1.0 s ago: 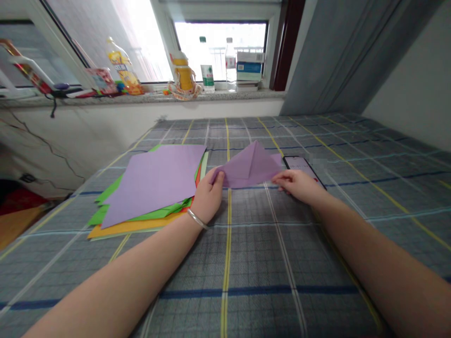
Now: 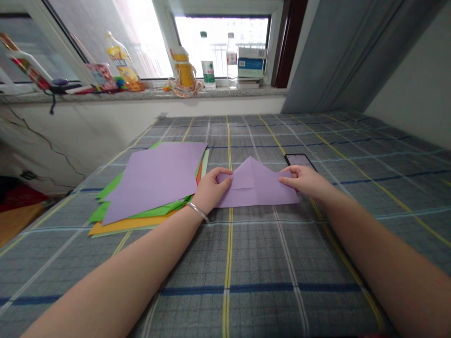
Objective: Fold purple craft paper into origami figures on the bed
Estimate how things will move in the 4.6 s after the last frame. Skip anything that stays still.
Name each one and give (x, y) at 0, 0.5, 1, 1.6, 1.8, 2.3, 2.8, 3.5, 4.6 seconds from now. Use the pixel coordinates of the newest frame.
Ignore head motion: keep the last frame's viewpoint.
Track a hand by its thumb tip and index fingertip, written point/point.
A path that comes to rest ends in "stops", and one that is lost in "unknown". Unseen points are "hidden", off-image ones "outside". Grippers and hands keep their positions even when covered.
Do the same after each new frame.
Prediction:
left hand: (230, 179)/(231, 175) (231, 185)/(235, 179) (242, 195)/(253, 188) (253, 214)/(258, 194) (252, 210)/(258, 198) (248, 203)/(249, 200) (247, 192)/(240, 192) (240, 186)/(234, 185) (236, 185)/(235, 186)
right hand: (278, 181)/(278, 178) (281, 187)/(279, 180) (274, 190)/(263, 186) (268, 216)/(258, 193) (270, 213)/(265, 200) (269, 199)/(267, 202) (266, 189)/(268, 191) (263, 185)/(265, 185) (265, 186)/(266, 186)

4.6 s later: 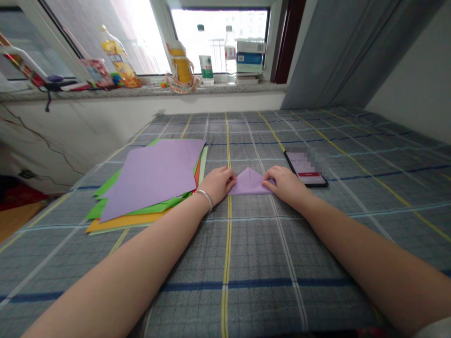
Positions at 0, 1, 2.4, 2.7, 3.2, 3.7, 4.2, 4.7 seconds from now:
folded purple paper sheet: (249, 184) (257, 181) (258, 183) (258, 183) (256, 184) (252, 183) stops
left hand: (234, 181)/(234, 183) (253, 202)/(262, 187) unknown
right hand: (264, 183)/(265, 183) (281, 182)/(276, 174) (279, 191)/(275, 180) (288, 183)/(282, 175) (253, 192)/(254, 180) (256, 192)/(254, 180) (262, 192)/(261, 179) (275, 191)/(270, 179)

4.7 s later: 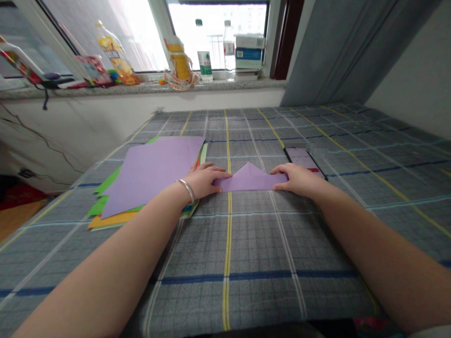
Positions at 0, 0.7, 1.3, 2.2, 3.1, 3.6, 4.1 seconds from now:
folded purple paper sheet: (249, 179) (250, 178) (252, 178) (249, 173) (252, 174) (251, 173) (256, 173)
left hand: (219, 189)/(230, 177) (215, 186)/(236, 168) (244, 188)/(247, 187) (251, 187)/(248, 186) (247, 181)/(244, 181) (242, 177)/(241, 177) (240, 181)/(243, 180)
right hand: (274, 187)/(270, 176) (293, 186)/(279, 174) (266, 190)/(258, 186) (254, 185)/(254, 187) (267, 178)/(265, 181) (280, 173)/(279, 175) (278, 175)/(275, 171)

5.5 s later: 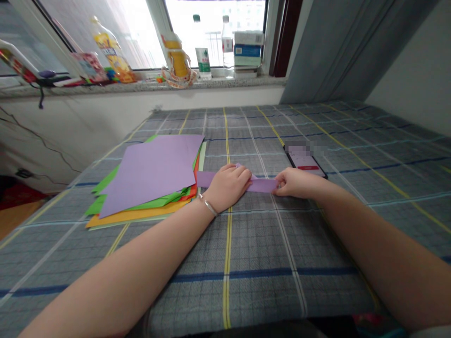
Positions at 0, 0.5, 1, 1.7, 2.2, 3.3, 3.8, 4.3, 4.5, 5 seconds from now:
folded purple paper sheet: (254, 184) (255, 182) (253, 183) (248, 180) (247, 173) (248, 169) (251, 173) (255, 170) (258, 167) (262, 162)
left hand: (252, 182)/(247, 181) (253, 185)/(251, 177) (250, 187)/(253, 174) (241, 192)/(245, 184) (247, 186)/(244, 184) (241, 174)/(239, 176) (247, 179)/(244, 181) (243, 176)/(242, 178) (240, 174)/(239, 176) (235, 172)/(235, 175)
right hand: (277, 194)/(279, 197) (268, 191)/(277, 188) (279, 194)/(280, 192) (260, 192)/(258, 189) (256, 181)/(257, 182) (281, 167)/(277, 166) (257, 179)/(258, 181) (269, 170)/(270, 173) (275, 165)/(275, 168) (290, 155)/(289, 157)

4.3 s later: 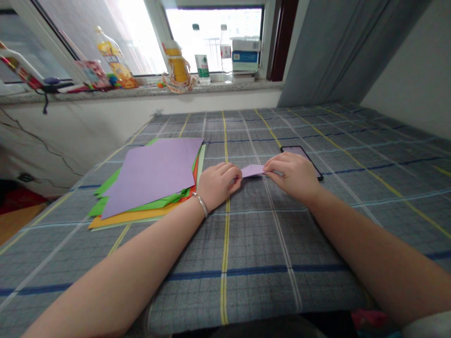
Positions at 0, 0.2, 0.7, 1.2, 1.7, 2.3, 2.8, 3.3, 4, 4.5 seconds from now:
folded purple paper sheet: (252, 171) (254, 168) (259, 163) (257, 162) (250, 169) (249, 174) (252, 170) (252, 175) (255, 172) (258, 169)
left hand: (240, 177)/(239, 179) (238, 176)/(237, 177) (233, 173)/(233, 176) (232, 174)/(232, 173) (239, 173)/(239, 173) (241, 177)/(239, 180) (231, 174)/(230, 178) (232, 179)/(228, 162) (228, 175)/(230, 170) (229, 182)/(237, 173)
right hand: (265, 172)/(266, 174) (271, 167)/(271, 169) (285, 156)/(285, 159) (283, 159)/(283, 160) (261, 173)/(261, 174) (259, 178)/(259, 181) (272, 171)/(273, 173) (265, 184)/(261, 171) (265, 181)/(268, 147) (282, 167)/(274, 169)

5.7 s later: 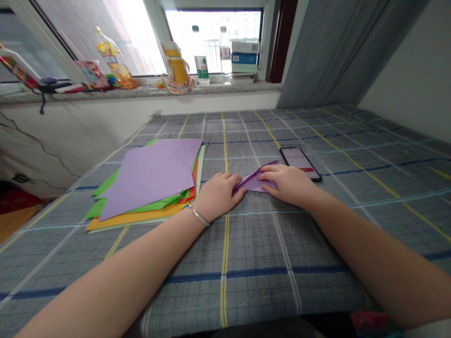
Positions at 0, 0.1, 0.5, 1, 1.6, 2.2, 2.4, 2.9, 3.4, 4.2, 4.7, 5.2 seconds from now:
folded purple paper sheet: (254, 180) (254, 179) (253, 180) (253, 176) (254, 172) (256, 170) (256, 171) (257, 170) (256, 170) (255, 173) (254, 175) (255, 178)
left hand: (244, 190)/(242, 182) (245, 189)/(243, 182) (236, 193)/(245, 179) (233, 194)/(236, 192) (233, 193)/(233, 195) (238, 193)/(235, 190) (237, 192)/(244, 177) (239, 197)/(245, 198) (233, 198)/(238, 201) (234, 198)/(239, 202) (235, 196)/(238, 201) (237, 191)/(252, 180)
right hand: (264, 185)/(258, 181) (262, 187)/(257, 179) (262, 190)/(254, 182) (252, 198)/(247, 191) (245, 190)/(249, 192) (250, 189)/(247, 188) (250, 190)/(247, 188) (250, 190)/(248, 187) (253, 193)/(246, 197) (261, 195)/(252, 200) (264, 193)/(259, 200) (263, 185)/(258, 173)

